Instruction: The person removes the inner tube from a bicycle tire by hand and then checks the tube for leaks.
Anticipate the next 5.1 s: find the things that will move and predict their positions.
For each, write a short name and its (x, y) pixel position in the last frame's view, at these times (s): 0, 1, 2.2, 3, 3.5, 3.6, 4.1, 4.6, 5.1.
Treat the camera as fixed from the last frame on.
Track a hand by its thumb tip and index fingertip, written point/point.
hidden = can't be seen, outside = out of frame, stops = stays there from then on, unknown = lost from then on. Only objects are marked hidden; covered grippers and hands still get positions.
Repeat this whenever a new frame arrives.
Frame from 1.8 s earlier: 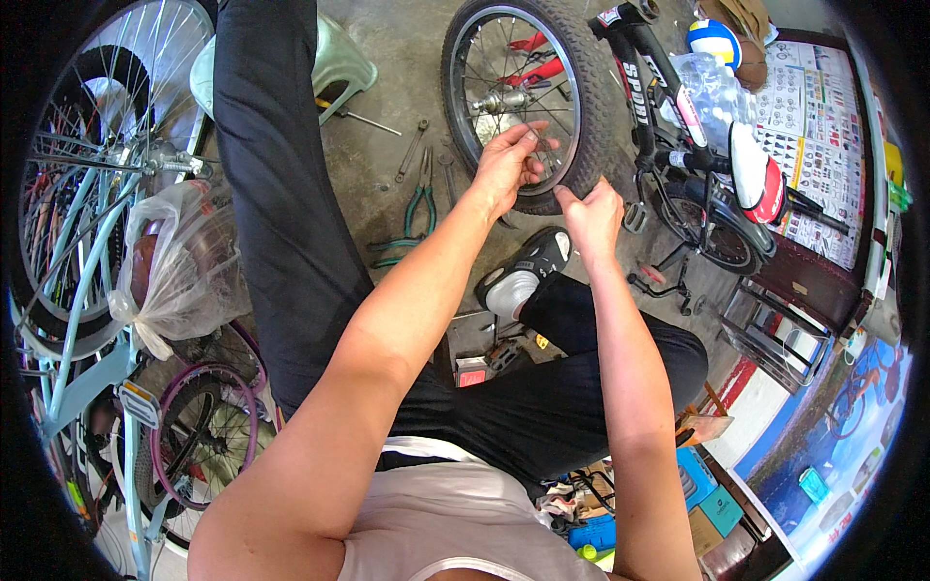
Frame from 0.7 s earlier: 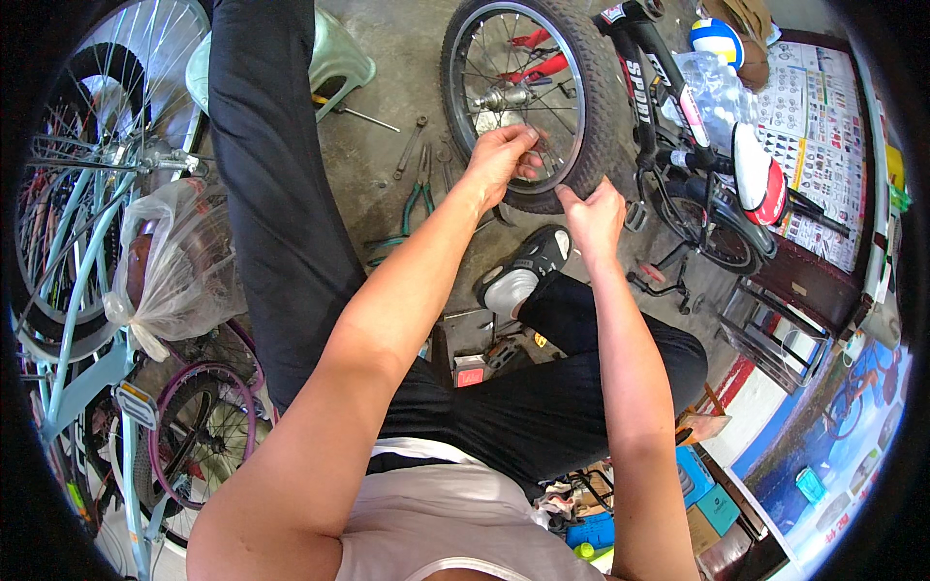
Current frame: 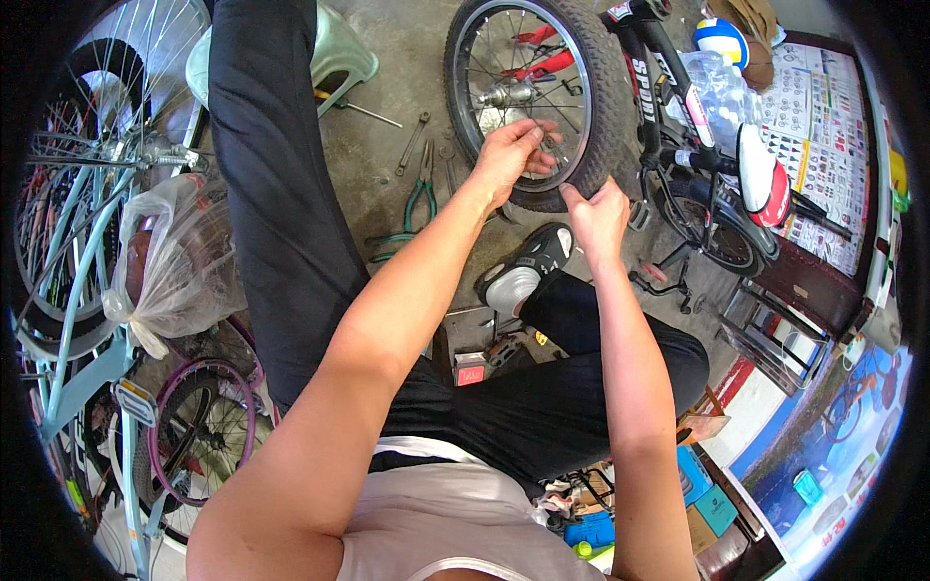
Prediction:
left hand: (542, 128)/(553, 126) (540, 127)/(550, 127) (542, 137)/(554, 133) (540, 163)/(551, 152) (545, 167)/(555, 153) (544, 171)/(554, 158) (546, 172)/(552, 161) (519, 144)/(523, 139) (527, 136)/(532, 134)

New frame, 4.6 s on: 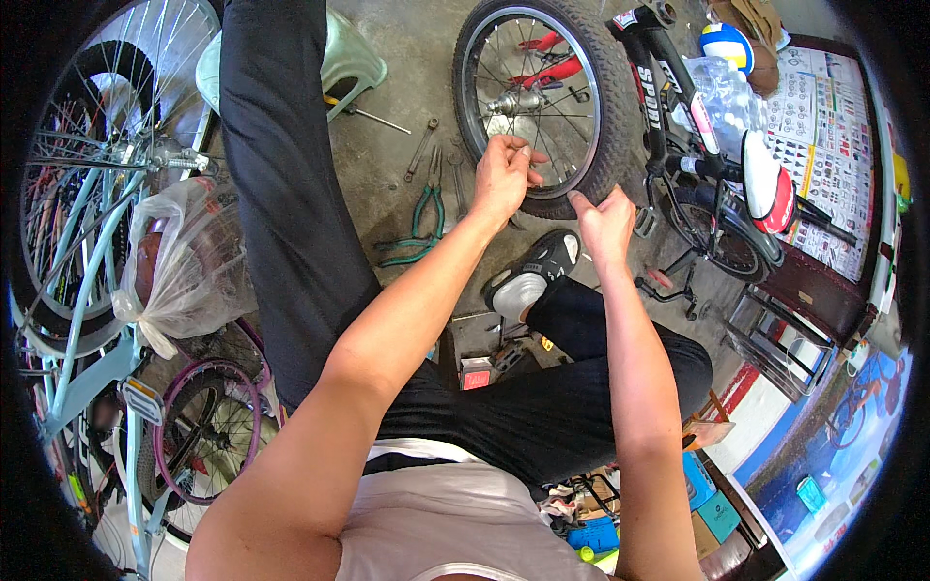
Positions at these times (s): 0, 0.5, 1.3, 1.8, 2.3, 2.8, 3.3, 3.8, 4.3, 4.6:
small bicycle wheel with black knobby tire: (541, 103) (537, 103) (550, 95) (564, 132) stops
left hand: (525, 150)/(528, 145) (532, 142)/(537, 140) (462, 99)/(466, 94) (566, 169)/(560, 163) (578, 176)/(577, 162) (580, 179)/(581, 166) (584, 180)/(586, 166) stops
right hand: (576, 192)/(591, 190) (570, 197)/(591, 198) (598, 165)/(615, 154) (601, 224)/(620, 217) (603, 228)/(625, 230) (605, 230)/(622, 221) (610, 229)/(626, 221) stops

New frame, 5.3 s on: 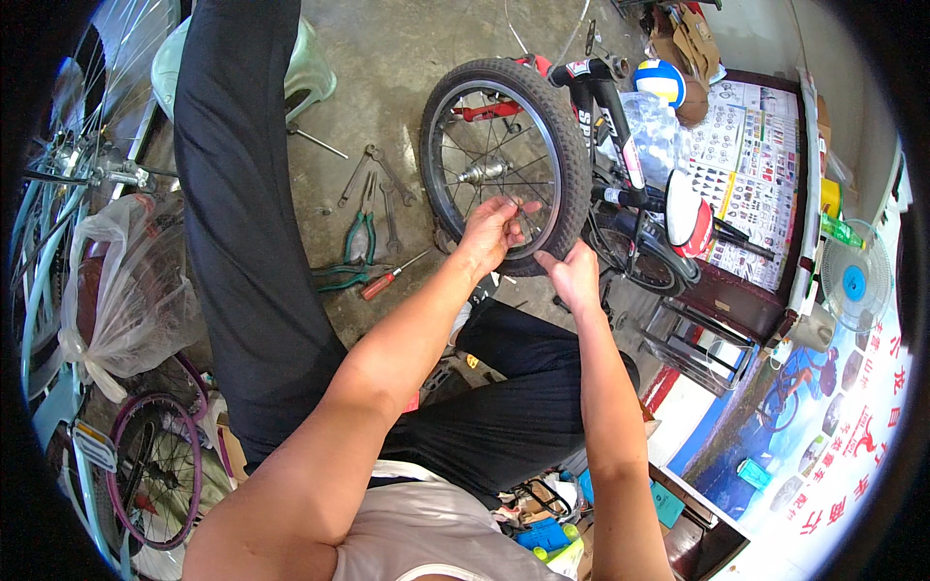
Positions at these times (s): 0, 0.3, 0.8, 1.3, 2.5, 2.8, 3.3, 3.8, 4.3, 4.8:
left hand: (513, 201)/(518, 202) (514, 205)/(524, 198) (514, 201)/(525, 192) (518, 195)/(527, 195) (504, 200)/(508, 203) (505, 200)/(509, 203) (511, 199)/(520, 197) (511, 202)/(517, 205) (508, 200)/(512, 207) (495, 194)/(497, 195)

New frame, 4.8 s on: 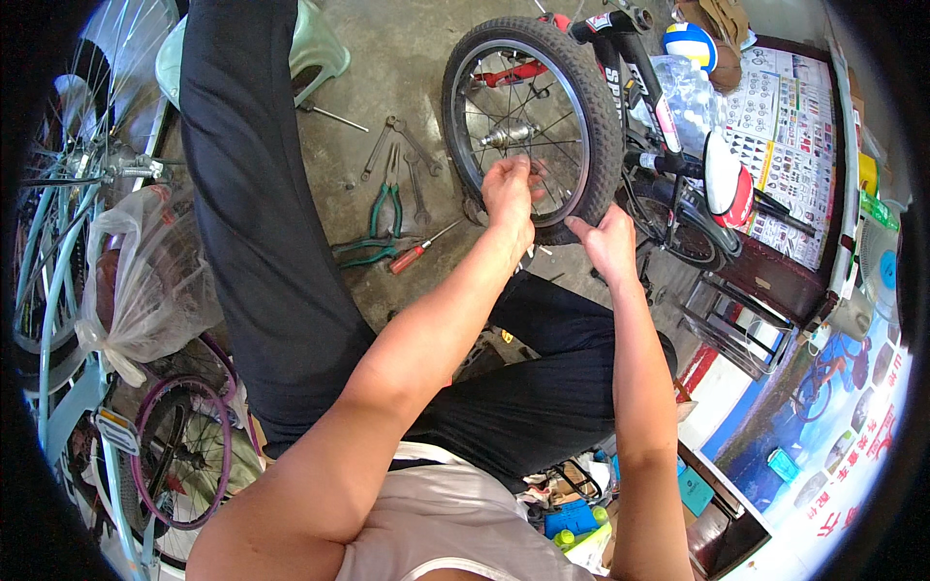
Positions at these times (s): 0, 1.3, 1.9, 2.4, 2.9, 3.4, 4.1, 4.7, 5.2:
small bicycle wheel with black knobby tire: (530, 131) (529, 131) (533, 123) (514, 118) (526, 117) (512, 123) (502, 126) (521, 126) (524, 122)
red-handled flat screwdriver: (423, 247) (423, 247) (423, 247) (423, 247) (423, 247) (428, 241) (434, 240) (374, 181) (344, 144)
left hand: (523, 159)/(526, 160) (364, 103)/(357, 104) (319, 166)/(317, 176) (315, 172)/(305, 179) (335, 171)/(312, 168) (415, 260)/(420, 246) (420, 260)/(422, 245) (374, 203)/(360, 194) (356, 155)/(339, 151)
right hand: (572, 220)/(584, 208) (569, 221)/(588, 213) (595, 154)/(617, 137) (541, 94)/(562, 104) (583, 96)/(596, 114) (544, 89)/(569, 115) (518, 93)/(561, 104) (552, 87)/(587, 84) (557, 93)/(593, 93)

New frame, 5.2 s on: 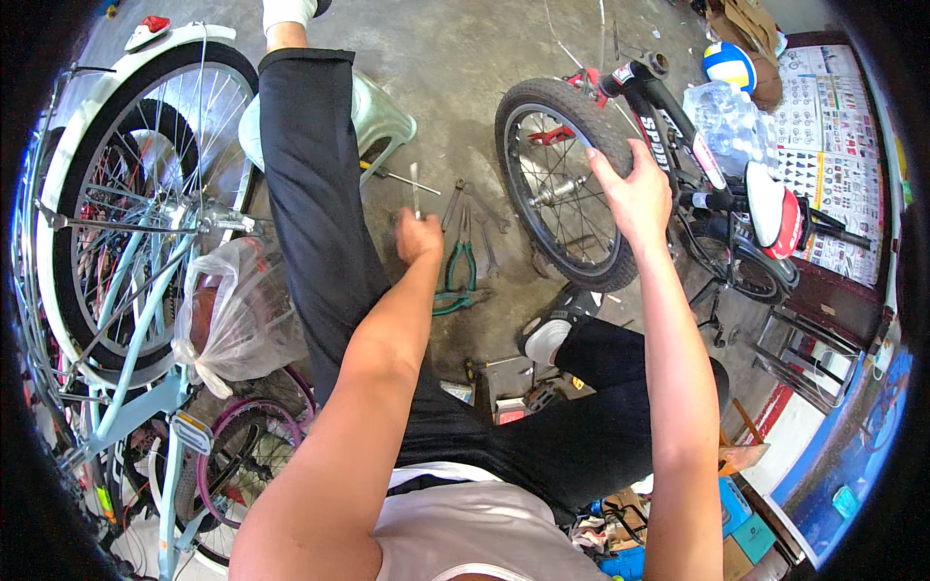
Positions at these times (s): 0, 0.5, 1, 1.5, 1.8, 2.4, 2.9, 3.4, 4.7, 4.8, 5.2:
small bicycle wheel with black knobby tire: (568, 183) (556, 187) (576, 223) (590, 244) (617, 274) (590, 248) (577, 235) (574, 232) (590, 228) stops
red-handled flat screwdriver: (417, 208) (438, 160) (504, 239) (477, 261) (490, 271) (500, 265) (540, 260) hidden hidden hidden hidden
left hand: (429, 217)/(413, 214) (451, 170)/(436, 167) (502, 249)/(491, 227) (479, 264)/(475, 245) (493, 275)/(488, 258) (497, 270)/(484, 243) (523, 257)/(523, 225) (527, 229)/(526, 208) (542, 211)/(544, 197) (544, 202)/(546, 189) (550, 192)/(553, 180)
right hand: (591, 153)/(628, 145) (570, 162)/(609, 154) (611, 221)/(641, 201) (624, 258)/(659, 246) (646, 276)/(676, 267) (613, 243)/(655, 220) (599, 185)/(629, 190) (591, 181)/(617, 174) (616, 177)/(630, 172) stops

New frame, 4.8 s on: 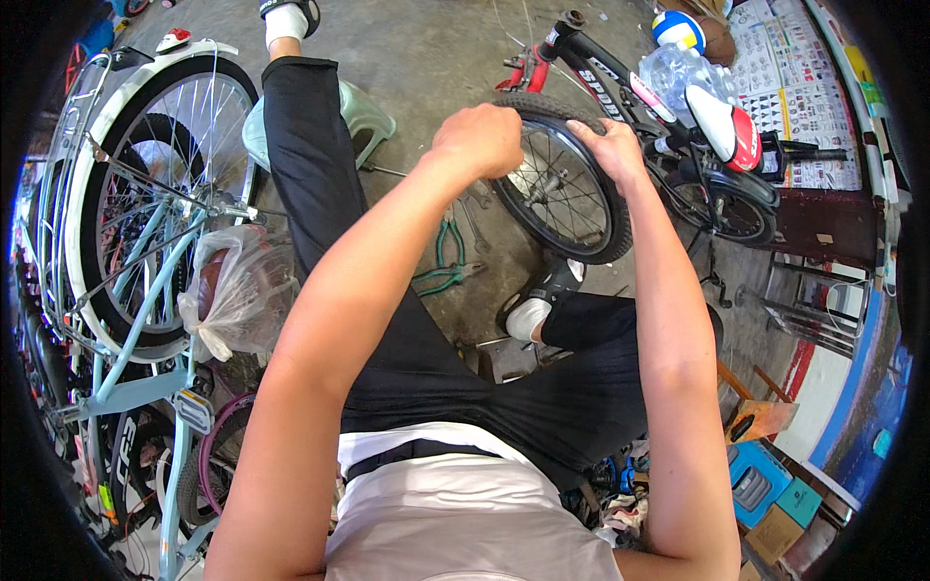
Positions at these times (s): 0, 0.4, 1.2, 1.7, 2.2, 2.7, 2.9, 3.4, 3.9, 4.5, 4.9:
red-handled flat screwdriver: hidden hidden (536, 156) (549, 165) (567, 175) (558, 177) (551, 176) (470, 137) (475, 130) (481, 120) (485, 113)
left hand: (502, 145)/(506, 139) (505, 134)/(510, 130) (528, 172)/(530, 156) (543, 184)/(543, 167) (557, 195)/(565, 186) (553, 192)/(561, 196) (543, 194)/(540, 192) (465, 150)/(451, 157) (452, 141)/(450, 142) (466, 125)/(466, 124) (476, 129)/(458, 126)
right hand: (570, 124)/(586, 125) (572, 124)/(586, 126) (580, 129)/(614, 125) (591, 130)/(622, 132) (581, 132)/(602, 117) (576, 135)/(592, 123) (569, 141)/(582, 126) (562, 144)/(568, 140) (562, 159)/(562, 156) (573, 169)/(573, 156) (572, 167)/(571, 148)

